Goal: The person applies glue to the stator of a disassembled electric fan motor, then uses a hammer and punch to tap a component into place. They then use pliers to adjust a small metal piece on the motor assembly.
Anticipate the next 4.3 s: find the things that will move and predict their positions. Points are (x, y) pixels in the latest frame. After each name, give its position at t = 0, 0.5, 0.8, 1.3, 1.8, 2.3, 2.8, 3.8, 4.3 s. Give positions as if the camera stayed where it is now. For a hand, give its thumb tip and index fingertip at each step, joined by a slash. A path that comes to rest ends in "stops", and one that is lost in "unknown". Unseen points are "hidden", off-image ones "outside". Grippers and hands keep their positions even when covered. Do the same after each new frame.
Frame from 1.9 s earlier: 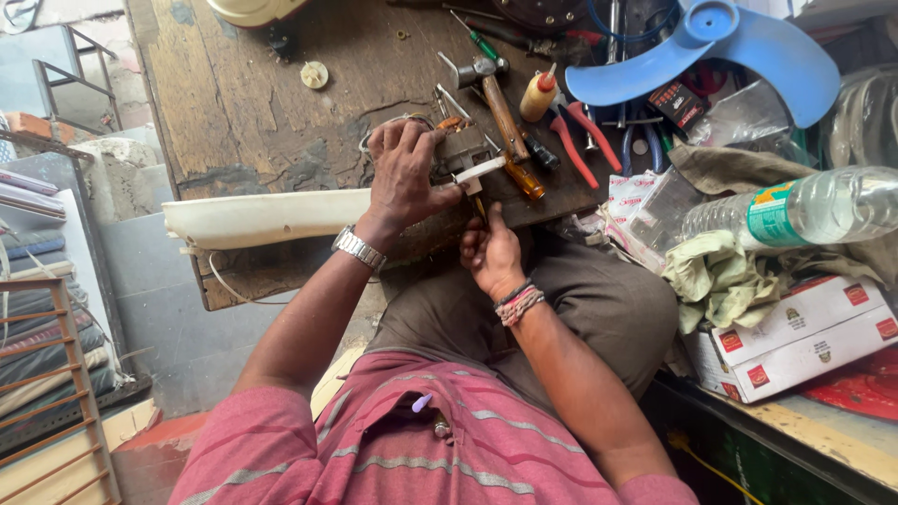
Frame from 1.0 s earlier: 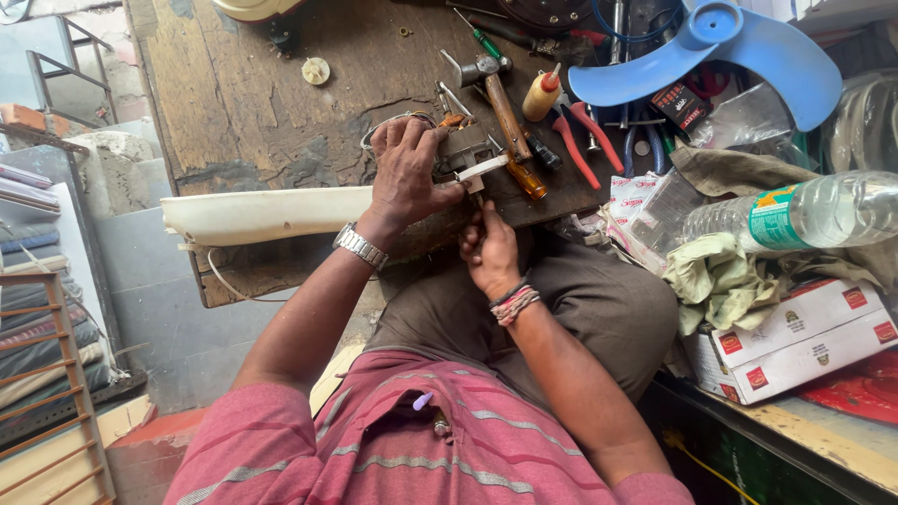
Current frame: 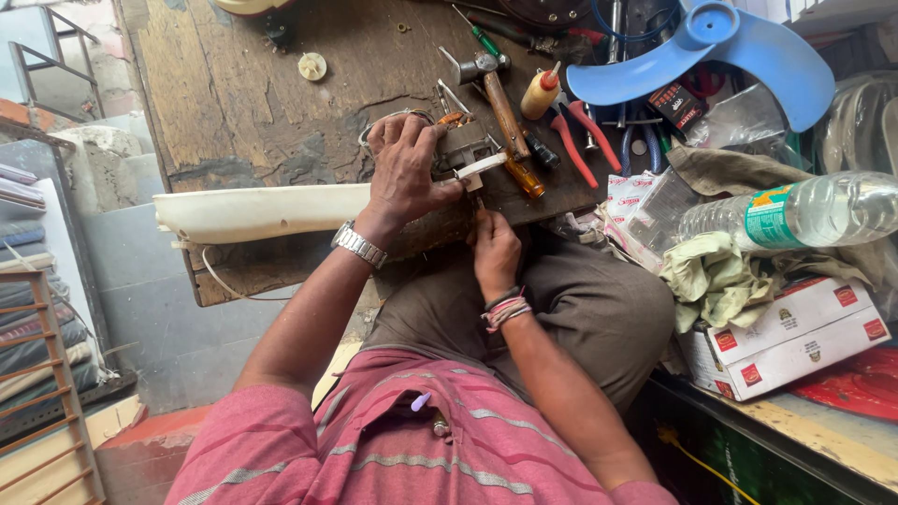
right hand: (484, 213)/(477, 216) (502, 207)/(471, 222) (477, 212)/(469, 226) (476, 211)/(470, 220) (481, 208)/(470, 219) (491, 204)/(473, 219) (493, 210)/(478, 225) stops

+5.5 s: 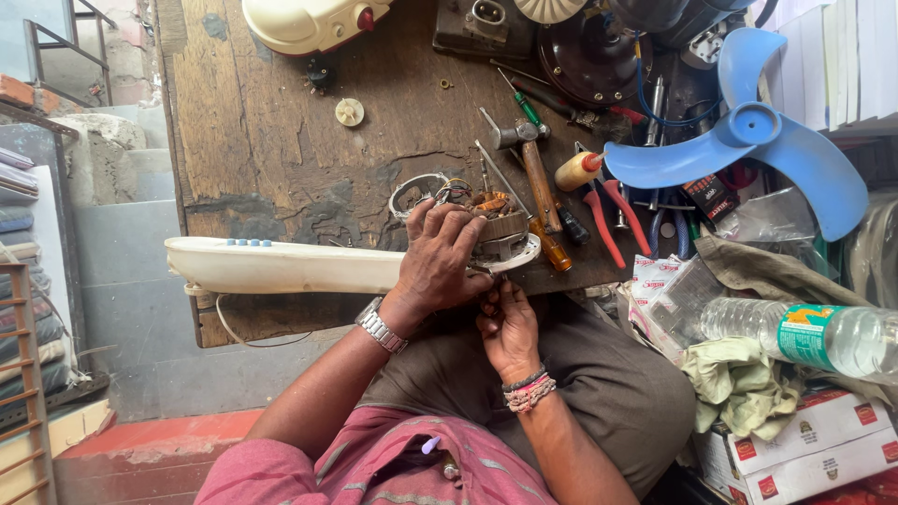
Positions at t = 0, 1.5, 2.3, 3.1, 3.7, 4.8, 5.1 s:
left hand: (488, 281)/(481, 219) (494, 265)/(481, 216) stops

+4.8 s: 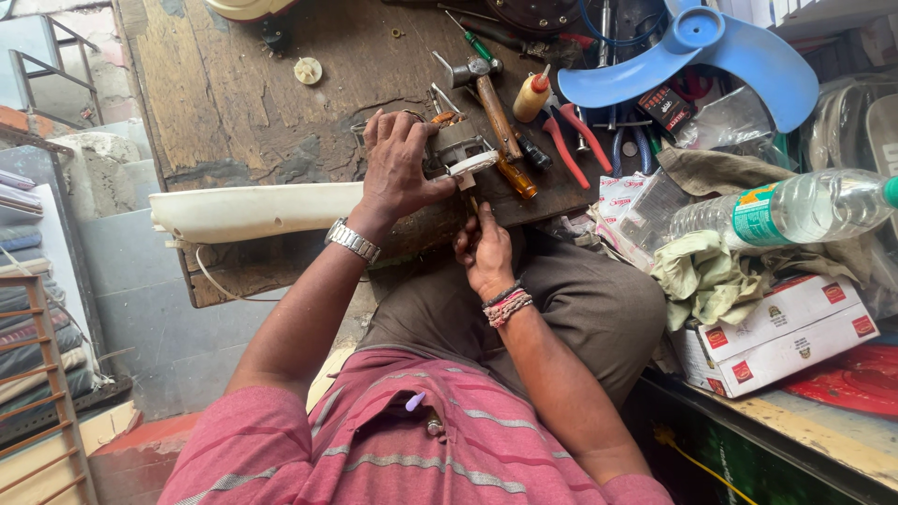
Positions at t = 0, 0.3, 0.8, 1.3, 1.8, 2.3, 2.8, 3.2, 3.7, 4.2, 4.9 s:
red-handled pliers: (567, 130) (567, 130) (567, 130) (560, 123) (592, 158) (525, 238) (517, 228) (511, 216) (513, 213) (550, 219) (542, 170)
right hand: (489, 203)/(473, 225) (477, 207)/(465, 223) (526, 183)/(544, 166) (571, 157)/(577, 140) (581, 209)/(589, 203) (533, 269)/(522, 255) (527, 256)/(519, 252) (522, 242)/(520, 242) (523, 241)/(519, 238) (562, 248)/(566, 233) (544, 195)/(553, 185)

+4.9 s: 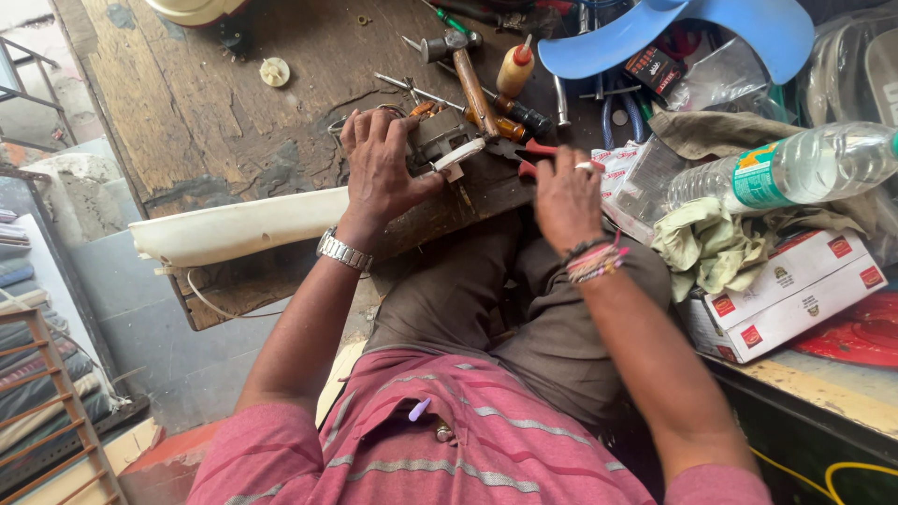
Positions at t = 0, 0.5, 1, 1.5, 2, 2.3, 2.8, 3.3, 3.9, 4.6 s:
red-handled pliers: (535, 157) (536, 162) (536, 162) (533, 160) (542, 178) (538, 184) (529, 186) (519, 189) (521, 191) (527, 183)
right hand: (539, 181)/(548, 170) (459, 203)/(475, 208) (458, 199)/(464, 215) (550, 186)/(557, 148) (571, 213)/(576, 166) (559, 201)/(561, 174) (544, 199)/(549, 177) (543, 191)/(541, 172) (550, 191)/(540, 170) (540, 187)/(535, 167)

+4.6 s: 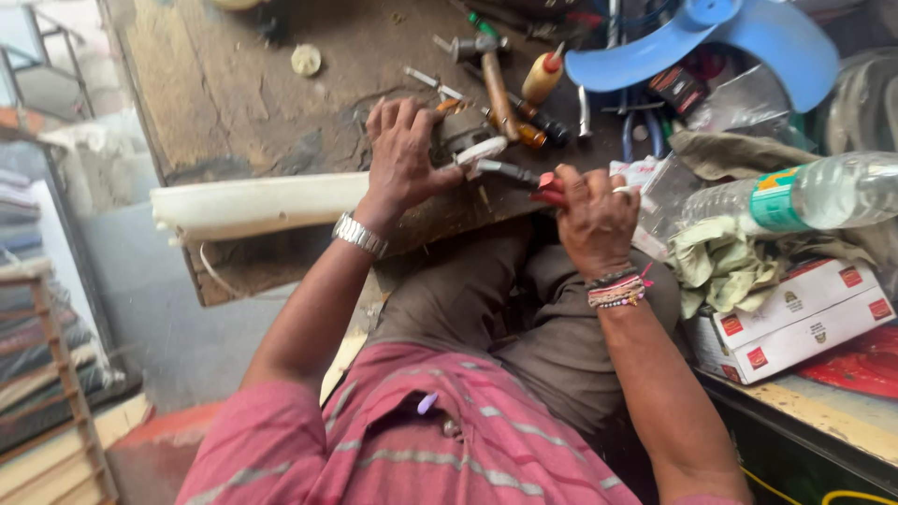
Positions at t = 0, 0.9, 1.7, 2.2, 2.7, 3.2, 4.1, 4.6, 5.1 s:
red-handled pliers: (547, 187) (545, 203) (541, 170) (535, 206) (537, 195) (550, 204) (523, 239) (524, 236) (522, 232)
right hand: (558, 193)/(556, 172) (516, 221)/(524, 202) (518, 203)/(539, 176) (487, 204)/(471, 219) (495, 237)/(531, 198) (544, 240)/(574, 193) (532, 269)/(540, 234) (529, 265)/(537, 229) (534, 253)/(536, 225)

